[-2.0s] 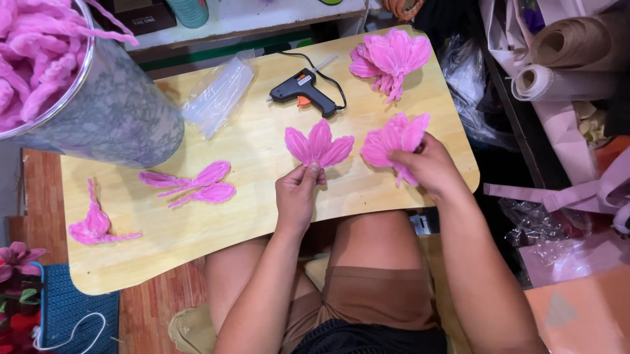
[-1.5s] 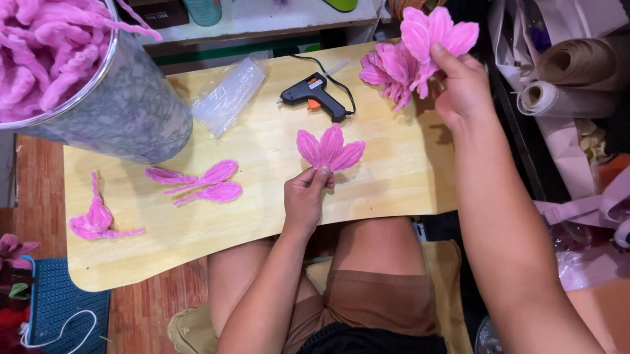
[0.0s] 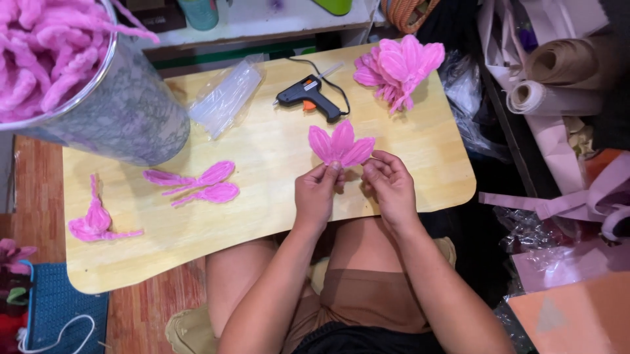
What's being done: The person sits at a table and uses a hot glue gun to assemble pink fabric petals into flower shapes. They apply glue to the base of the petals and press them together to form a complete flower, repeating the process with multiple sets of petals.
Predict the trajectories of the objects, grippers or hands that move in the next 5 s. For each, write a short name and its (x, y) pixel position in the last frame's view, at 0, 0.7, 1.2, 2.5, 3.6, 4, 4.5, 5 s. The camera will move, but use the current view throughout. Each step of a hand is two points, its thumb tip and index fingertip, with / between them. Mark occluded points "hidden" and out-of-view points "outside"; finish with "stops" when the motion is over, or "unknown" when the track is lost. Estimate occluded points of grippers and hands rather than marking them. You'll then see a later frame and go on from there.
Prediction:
pink three-petal cluster: (341, 148) (406, 141) (401, 147) stops
single pink petal with stem: (217, 173) (217, 173) (217, 173) hidden (262, 193) (265, 198) (269, 207) (269, 186)
left hand: (335, 162)/(343, 172) (413, 150)/(414, 159) (405, 181)/(380, 172) (206, 193)/(197, 182) (262, 187)/(254, 169) (262, 190)/(257, 178) (252, 200)/(262, 194) (276, 197)/(264, 178)
right hand: (367, 166)/(375, 154) (422, 152)/(432, 143) (422, 163)/(436, 148) (222, 169)/(219, 165) (272, 206)/(270, 212) (272, 208)/(274, 222) (279, 211)/(281, 223) (279, 198)/(281, 212)

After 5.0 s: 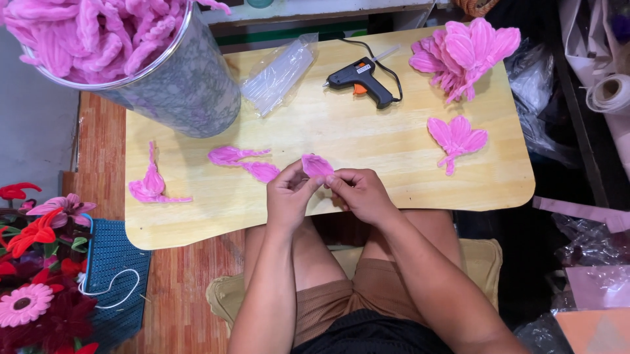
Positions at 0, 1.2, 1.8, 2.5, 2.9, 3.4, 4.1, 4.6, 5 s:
single pink petal with stem: (317, 166) (316, 176) (316, 152) stops
single pink petal with stem: (262, 171) (262, 171) (262, 171) (282, 170) (304, 168) (307, 176) (312, 187) (314, 172) (314, 167)
left hand: (324, 177)/(313, 157) (327, 176)/(324, 164) (289, 171)/(280, 162) (276, 180)/(271, 161) (312, 172)/(302, 163) (319, 178)/(311, 168) (298, 182)/(303, 173) (318, 171)/(316, 164) (316, 177)/(300, 157)
right hand: (326, 179)/(327, 193) (325, 182)/(319, 191) (326, 160)/(331, 150) (319, 182)/(318, 168) (313, 188)/(312, 180) (314, 189)/(317, 203) (322, 198)/(332, 211) (319, 185)/(320, 198) (320, 182)/(317, 185)

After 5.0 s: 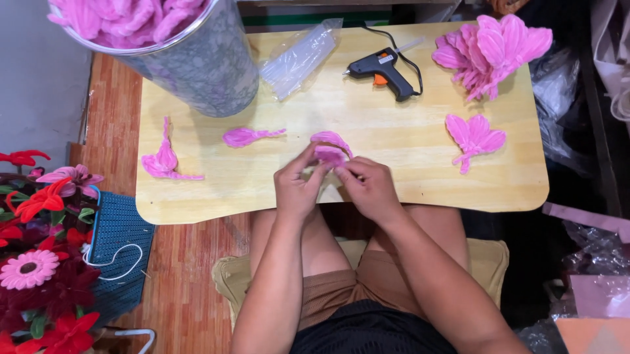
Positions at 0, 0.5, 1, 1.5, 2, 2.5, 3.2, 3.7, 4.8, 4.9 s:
single pink petal with stem: (240, 137) (248, 134) (321, 166) (326, 168) (329, 162) (334, 161) (328, 177) (329, 166) (279, 130) (273, 125)
left hand: (331, 164)/(318, 143) (250, 151)/(243, 141) (308, 162)/(311, 164) (341, 174)/(339, 161) (334, 165)/(327, 142) (333, 167)/(327, 151) (317, 168)/(321, 162) (322, 167)/(322, 155) (299, 150)/(295, 146) (290, 145)/(287, 140)
right hand: (336, 169)/(333, 172) (341, 166)/(346, 142) (330, 176)/(336, 153) (341, 179)/(338, 195) (340, 176)/(341, 192) (344, 175)/(342, 190) (339, 182)/(340, 197) (336, 176)/(332, 188) (390, 91)/(399, 68) (387, 90)/(401, 72)

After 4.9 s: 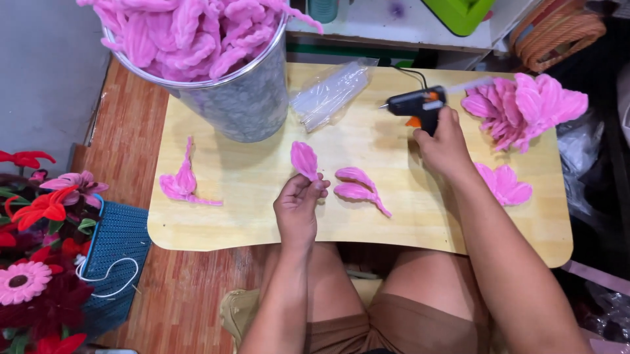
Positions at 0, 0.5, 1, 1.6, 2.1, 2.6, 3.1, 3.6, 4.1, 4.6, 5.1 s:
single pink petal with stem: (304, 159) (345, 134) (360, 150) (364, 152) (364, 153) (364, 153) (364, 153) (318, 148) (305, 151) (305, 150) (320, 156)
single pink petal with stem: (354, 175) (354, 175) (354, 175) (354, 175) (354, 175) (354, 175) (354, 175) (354, 175) (354, 175) (352, 173) (357, 153)
black hot glue gun: (418, 104) (415, 145) (413, 162) (408, 159) (412, 157) (413, 156) (414, 155) (417, 129) (407, 125) stops
left hand: (319, 181)/(316, 175) (348, 162)/(343, 153) (365, 176)/(364, 170) (366, 179)/(365, 173) (368, 178)/(367, 173) (367, 178)/(367, 173) (367, 179)/(367, 173) (336, 171)/(330, 163) (324, 174)/(319, 168) (321, 174)/(315, 167) (335, 180)/(329, 171)
right hand: (418, 133)/(433, 116) (395, 160)/(414, 153) (397, 162)/(415, 156) (397, 160)/(413, 154) (402, 158)/(416, 152) (402, 158)/(418, 152) (403, 156)/(418, 151) (409, 145)/(440, 128) (368, 174)/(365, 161) (353, 183)/(352, 174) (352, 171)/(353, 160)

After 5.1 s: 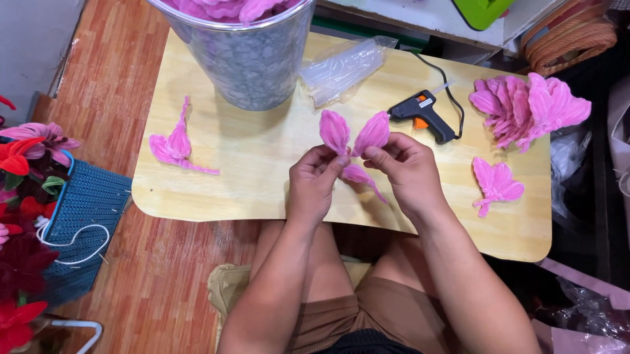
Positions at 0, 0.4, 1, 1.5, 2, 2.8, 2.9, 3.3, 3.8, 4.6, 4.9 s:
single pink petal with stem: (335, 132) (341, 133) (342, 133) (343, 132) (345, 133) (346, 135) (347, 134) (346, 134) (348, 134) (342, 133) (334, 130)
left hand: (348, 158)/(342, 148) (350, 159)/(347, 151) (349, 157)/(353, 153) (349, 158)/(355, 146) (351, 160)/(356, 156) (350, 160)/(355, 158) (350, 159)/(354, 160) (348, 158)/(352, 159) (349, 159)/(356, 155) (346, 156)/(352, 161) (341, 154)/(349, 161)
right hand: (369, 149)/(370, 139) (366, 147)/(366, 143) (366, 147)/(366, 144) (366, 148)/(366, 143) (366, 150)/(366, 144) (361, 155)/(364, 148) (363, 154)/(363, 148) (360, 152)/(362, 151) (359, 153)/(362, 156) (370, 145)/(375, 142) (426, 136)/(446, 114)

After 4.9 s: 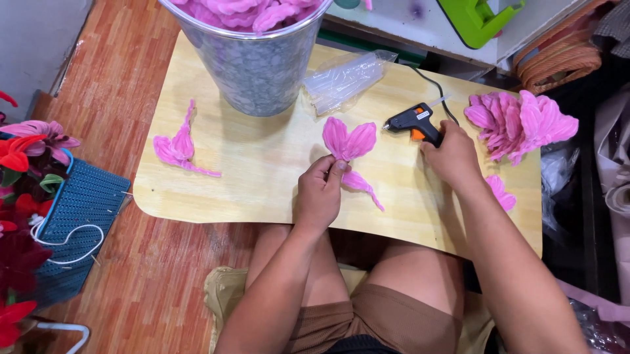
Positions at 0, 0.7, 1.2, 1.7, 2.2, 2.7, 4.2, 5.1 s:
single pink petal with stem: (335, 137) (339, 134) (340, 136) (337, 135) (337, 135) (312, 129) (331, 137) (337, 138)
single pink petal with stem: (361, 140) (362, 130) (364, 131) (361, 132) (361, 133) (335, 124) (358, 133) (361, 135)
single pink petal with stem: (356, 182) (356, 182) (356, 182) (356, 182) (356, 182) (356, 182) (378, 153) (380, 151)
black hot glue gun: (414, 121) (414, 150) (403, 152) (404, 148) (415, 139) (419, 122) stops
left hand: (341, 160)/(349, 167) (350, 156)/(358, 157) (352, 157)/(361, 158) (349, 156)/(357, 158) (350, 156)/(357, 158) (325, 152)/(333, 151) (345, 158)/(352, 161) (348, 162)/(354, 171)
right hand: (423, 146)/(442, 126) (394, 163)/(414, 158) (394, 166)/(409, 162) (396, 163)/(409, 162) (402, 153)/(416, 155) (404, 144)/(431, 129) (368, 160)/(372, 159) (368, 158)/(373, 155)

